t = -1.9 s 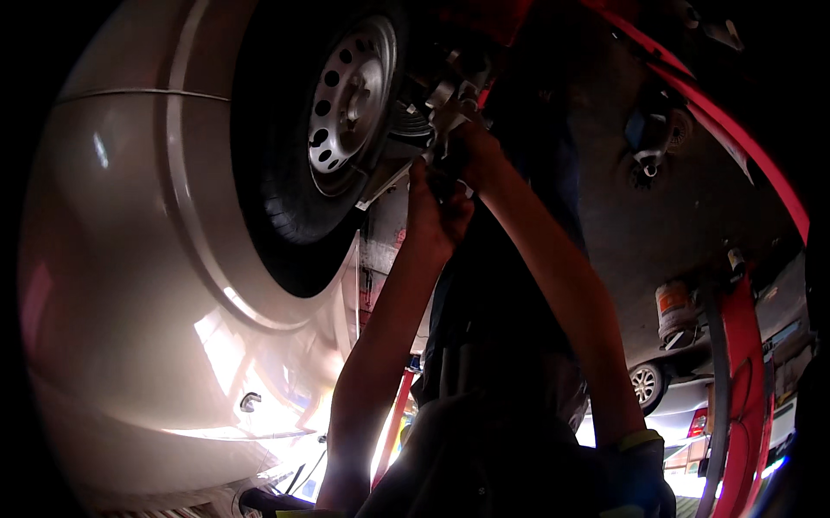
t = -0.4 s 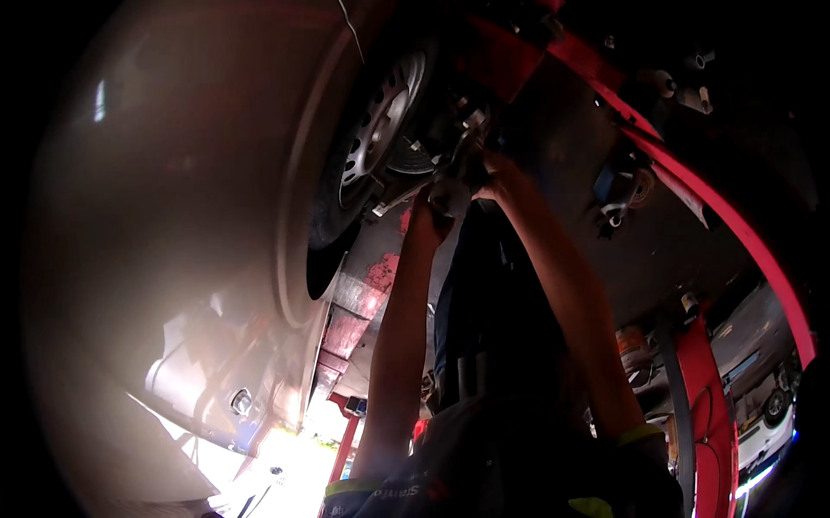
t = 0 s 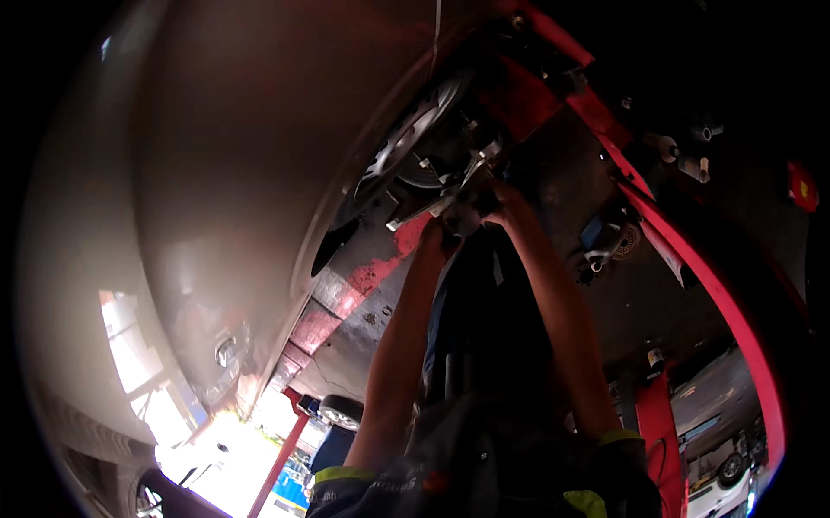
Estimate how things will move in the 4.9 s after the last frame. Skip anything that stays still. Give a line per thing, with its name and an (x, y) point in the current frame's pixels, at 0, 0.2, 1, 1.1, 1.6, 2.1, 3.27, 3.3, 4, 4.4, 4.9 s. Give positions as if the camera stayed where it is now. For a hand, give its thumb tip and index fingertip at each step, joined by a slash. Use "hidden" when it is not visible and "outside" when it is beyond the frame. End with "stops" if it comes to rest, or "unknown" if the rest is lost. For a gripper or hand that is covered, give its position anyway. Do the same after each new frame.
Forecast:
metal wheel alignment clamp with knob: (467, 181) (452, 184) (447, 178) (455, 175) (439, 169) (438, 174) (437, 178) (438, 178) (435, 179) (424, 177) (428, 176)
left hand: (434, 209)/(452, 204) (425, 214)/(442, 208) (437, 204)/(451, 196) (435, 205)/(447, 200) (411, 194)/(423, 194) (411, 200)/(422, 200) (410, 206)/(422, 207) (411, 206)/(423, 207) (397, 202)/(415, 207) (393, 202)/(415, 208) (402, 200)/(420, 203)
right hand: (475, 174)/(463, 176) (457, 182)/(452, 180) (467, 173)/(466, 174) (466, 181)/(461, 177) (432, 186)/(432, 164) (434, 151)/(428, 148) (437, 167)/(433, 159) (437, 167)/(433, 159) (425, 146)/(423, 143) (422, 154)/(422, 153) (432, 161)/(434, 164)

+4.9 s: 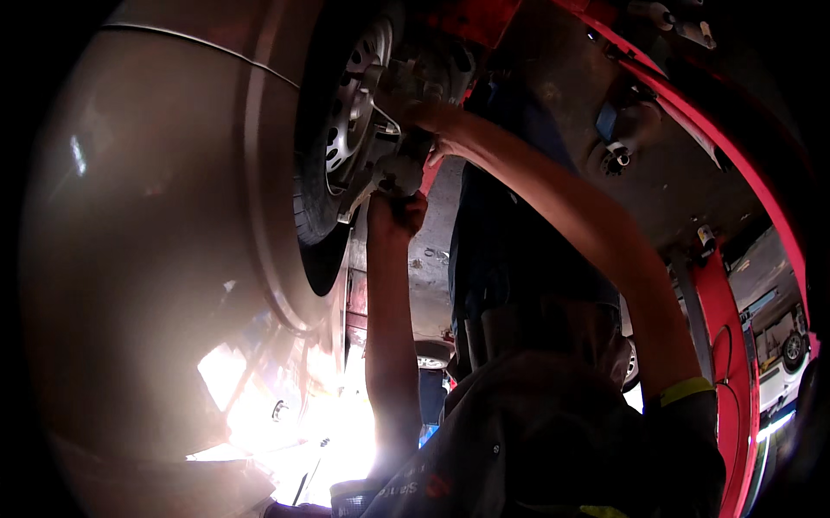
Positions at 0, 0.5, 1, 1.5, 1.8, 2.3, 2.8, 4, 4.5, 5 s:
metal wheel alignment clamp with knob: (403, 133) (422, 138) (436, 145) (428, 160) (436, 152) (435, 136) (420, 127) (418, 124) (413, 122) (402, 124)
left hand: (385, 172)/(405, 167) (410, 185)/(423, 178) (421, 186)/(432, 180) (417, 199)/(422, 189) (418, 194)/(427, 189) (419, 204)/(399, 179) (424, 188)/(416, 157) (413, 181)/(386, 160) (417, 168)/(393, 160) (404, 159)/(378, 167)
right hand: (400, 117)/(406, 113) (420, 134)/(418, 128) (433, 143)/(431, 134) (431, 159)/(431, 146) (433, 145)/(432, 133) (435, 125)/(435, 118) (428, 108)/(431, 103) (398, 111)/(439, 121) (408, 107)/(440, 111) (402, 110)/(432, 116)

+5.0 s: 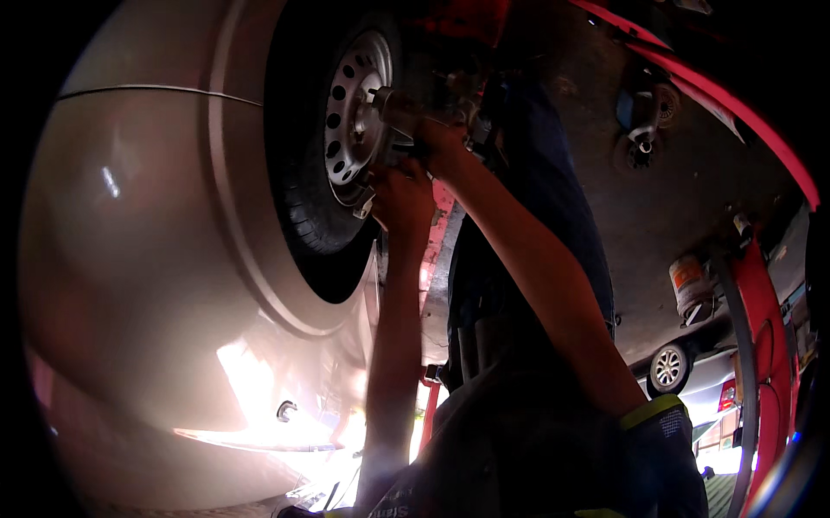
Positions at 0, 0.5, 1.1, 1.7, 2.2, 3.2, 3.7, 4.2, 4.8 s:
metal wheel alignment clamp with knob: (410, 129) (413, 123) (409, 127) (416, 123) (413, 127) (431, 118) (418, 128) (430, 145) (435, 145)
left hand: (411, 162)/(387, 172) (426, 173)/(399, 157) (399, 161)/(384, 176) (430, 182)/(406, 158) (426, 167)/(403, 164) (441, 175)/(419, 159) (423, 166)/(408, 166) (415, 185)/(440, 179) (425, 188)/(435, 175)
right hand: (410, 116)/(444, 119) (411, 110)/(434, 110) (412, 119)/(417, 113) (419, 114)/(424, 107) (419, 114)/(420, 109) (439, 120)/(435, 117) (427, 114)/(421, 112) (431, 123)/(424, 122) (428, 135)/(422, 132)

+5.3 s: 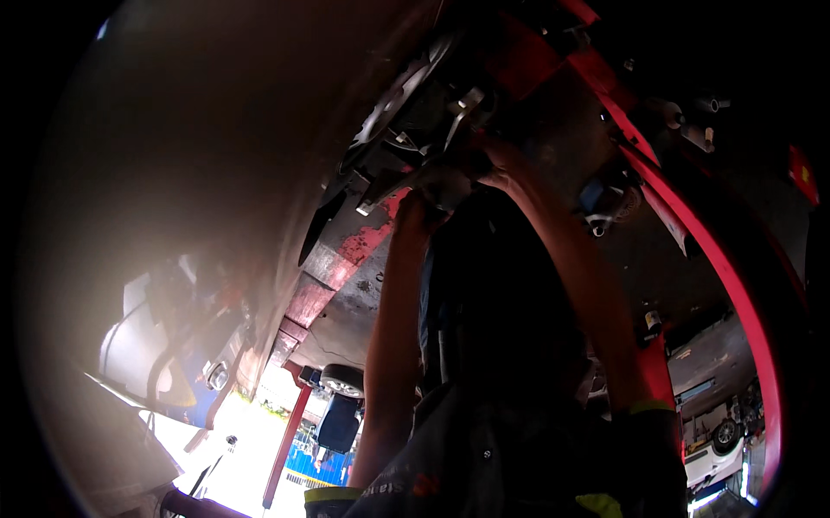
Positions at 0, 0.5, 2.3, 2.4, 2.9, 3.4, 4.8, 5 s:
metal wheel alignment clamp with knob: (451, 149) (450, 130) (421, 136) (417, 136) (431, 127) (431, 125) (448, 111) (459, 106)
left hand: (421, 181)/(437, 175) (431, 167)/(440, 161) (395, 165)/(407, 165) (391, 167)/(402, 167) (408, 160)/(418, 158) (406, 155)/(418, 154) (449, 173)/(457, 129) (453, 169)/(461, 127)
right hand: (460, 138)/(452, 132) (469, 118)/(461, 120) (451, 96)/(435, 91) (418, 102)/(419, 106) (433, 115)/(433, 107) (437, 124)/(437, 111) (460, 101)/(437, 97) (463, 100)/(438, 96)

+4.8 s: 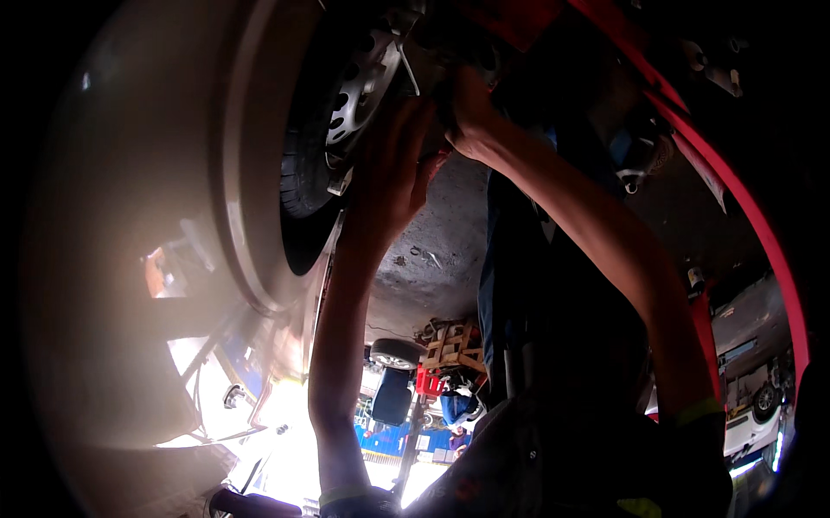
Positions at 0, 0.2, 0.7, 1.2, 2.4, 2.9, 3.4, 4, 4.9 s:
left hand: (438, 154)/(434, 105) (443, 149)/(441, 101) (455, 136)/(437, 98) (423, 91)/(382, 103) (428, 91)/(394, 101) (441, 102)/(413, 86) (447, 109)/(423, 91) (433, 97)/(411, 98) (454, 144)/(453, 121)
right hand: (443, 69)/(417, 68) (447, 66)/(419, 67) (447, 70)/(422, 75) (438, 73)/(413, 79) (443, 77)/(422, 82) (449, 75)/(427, 77) (452, 77)/(435, 79) (450, 77)/(429, 82) (455, 77)/(438, 81)

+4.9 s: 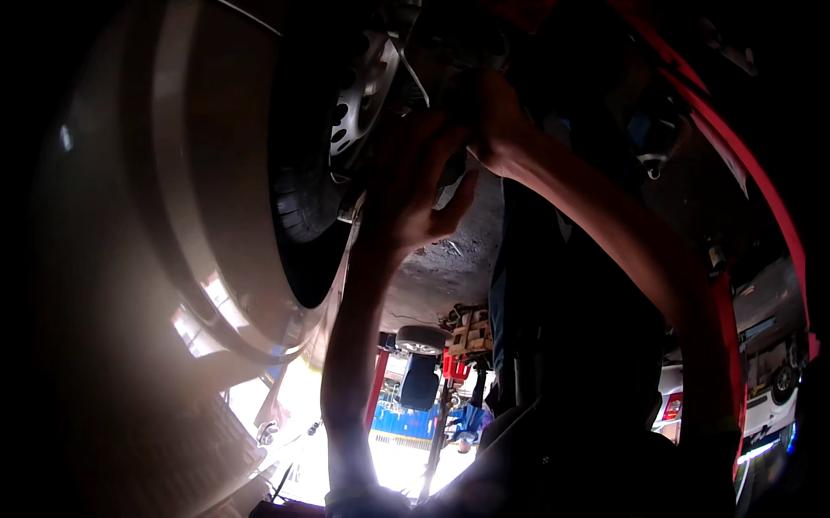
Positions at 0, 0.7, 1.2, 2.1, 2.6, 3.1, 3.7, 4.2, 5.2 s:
metal wheel alignment clamp with knob: (441, 85) (436, 87) (432, 79) (436, 85) (437, 86) (435, 88) (444, 81) (458, 65) (435, 84)
left hand: (465, 161)/(463, 138) (460, 145)/(434, 121) (454, 149)/(446, 124) (446, 138)/(445, 130) (435, 133)/(411, 120) (450, 162)/(461, 151) (459, 108)/(438, 97) (473, 107)/(472, 94) (467, 162)/(462, 130)
right hand: (459, 79)/(439, 85) (456, 74)/(433, 85) (450, 73)/(426, 85) (453, 84)/(431, 85) (445, 83)/(428, 92) (451, 87)/(432, 92) (454, 68)/(434, 81) (452, 53)/(441, 65) (457, 77)/(441, 95)

